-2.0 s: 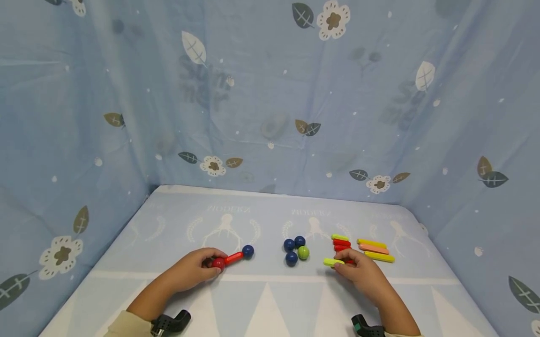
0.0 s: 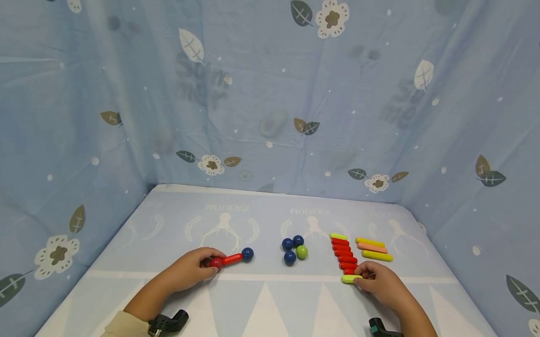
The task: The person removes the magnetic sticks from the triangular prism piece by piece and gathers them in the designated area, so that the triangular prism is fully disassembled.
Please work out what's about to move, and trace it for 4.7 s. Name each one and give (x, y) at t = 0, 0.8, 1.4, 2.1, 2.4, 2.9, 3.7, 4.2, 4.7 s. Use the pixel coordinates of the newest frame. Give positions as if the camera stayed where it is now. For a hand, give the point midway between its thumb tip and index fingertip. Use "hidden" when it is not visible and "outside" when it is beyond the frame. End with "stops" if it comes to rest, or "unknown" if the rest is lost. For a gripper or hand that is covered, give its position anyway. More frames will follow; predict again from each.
dark blue magnetic ball: (247, 254) (249, 258) (249, 261) (248, 265) (248, 266) (248, 271) (251, 268) (251, 269) (257, 269)
right hand: (353, 280) (343, 266) (302, 272) (261, 271) (251, 265) (242, 271) (239, 271) (240, 273) (246, 271)

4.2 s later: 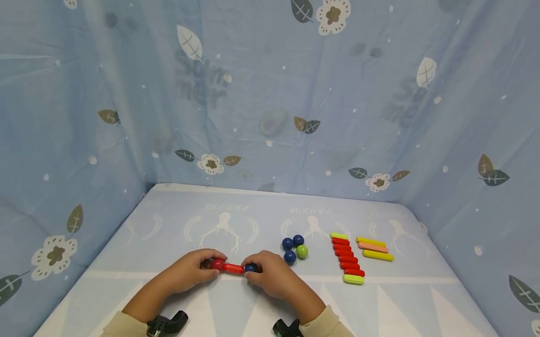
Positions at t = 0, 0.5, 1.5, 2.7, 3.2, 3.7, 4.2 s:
dark blue magnetic ball: (251, 270) (257, 270) (294, 264) (306, 265) stops
right hand: (240, 274) (246, 271) (286, 265) (301, 263) (305, 259) (269, 267) (236, 270)

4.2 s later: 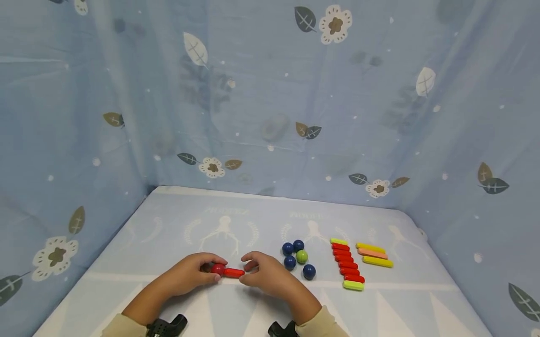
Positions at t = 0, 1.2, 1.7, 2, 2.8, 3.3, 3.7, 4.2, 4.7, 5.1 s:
short red magnetic stick: (235, 273) (235, 273) (237, 278) (237, 279) (259, 279) (284, 281) (299, 283) (318, 283) (344, 284) (355, 289)
right hand: (237, 273) (231, 274) (234, 278) (235, 280) (259, 280) (284, 281) (298, 283) (319, 283) (345, 283) (356, 286)

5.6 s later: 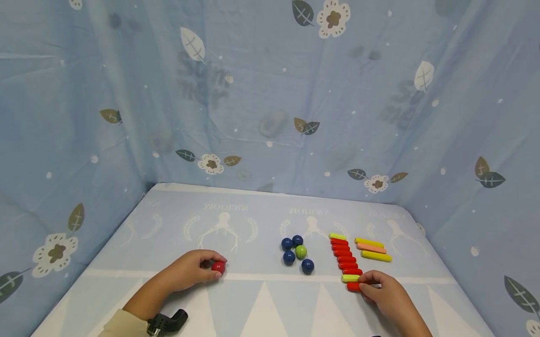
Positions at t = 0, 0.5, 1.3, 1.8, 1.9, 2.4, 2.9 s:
red magnetic ball: (219, 268) (218, 268) (223, 268) (244, 271) (251, 272) (279, 271) (286, 270)
left hand: (222, 271) (221, 270) (224, 272) (246, 275) (252, 276) (275, 276) (281, 272)
right hand: (357, 285) (359, 280) (360, 269) (354, 273) (355, 272) (353, 273) (351, 275)

